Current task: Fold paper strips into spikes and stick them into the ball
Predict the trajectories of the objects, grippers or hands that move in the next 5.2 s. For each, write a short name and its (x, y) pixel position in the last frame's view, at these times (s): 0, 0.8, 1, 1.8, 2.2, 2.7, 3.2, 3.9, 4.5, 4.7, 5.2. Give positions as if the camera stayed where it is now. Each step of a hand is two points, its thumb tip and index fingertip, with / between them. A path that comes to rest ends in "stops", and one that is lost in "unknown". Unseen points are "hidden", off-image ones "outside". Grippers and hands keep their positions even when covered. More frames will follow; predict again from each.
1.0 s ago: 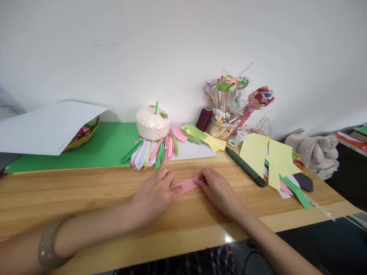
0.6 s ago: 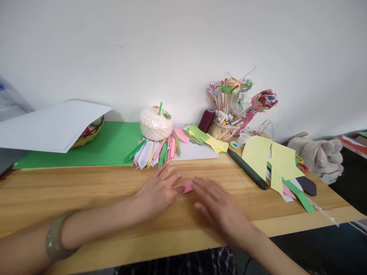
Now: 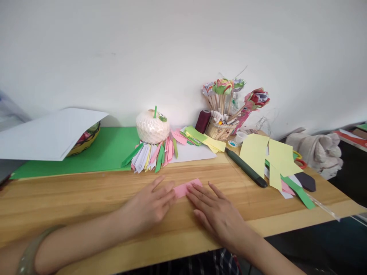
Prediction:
pink paper strip: (187, 189) (185, 187) (184, 188) (187, 185) (187, 184) (193, 183) (189, 183) (187, 182) (187, 182) (196, 189) (191, 201)
left hand: (171, 202)/(177, 197) (163, 208)/(173, 200) (161, 209)/(171, 201) (178, 197)/(185, 186) (185, 197)/(189, 180) (181, 196)/(195, 187) (177, 203)/(181, 200) (176, 206)/(179, 203) (175, 203)/(181, 201) (176, 197)/(178, 194) (173, 197)/(176, 195)
right hand: (194, 210)/(184, 193) (194, 211)/(184, 192) (210, 199)/(199, 185) (201, 195)/(198, 200) (198, 204)/(185, 204) (189, 199)/(184, 202) (192, 200)/(188, 202) (190, 192)/(190, 198) (193, 194)/(188, 196) (191, 217)/(183, 204) (190, 195)/(188, 197)

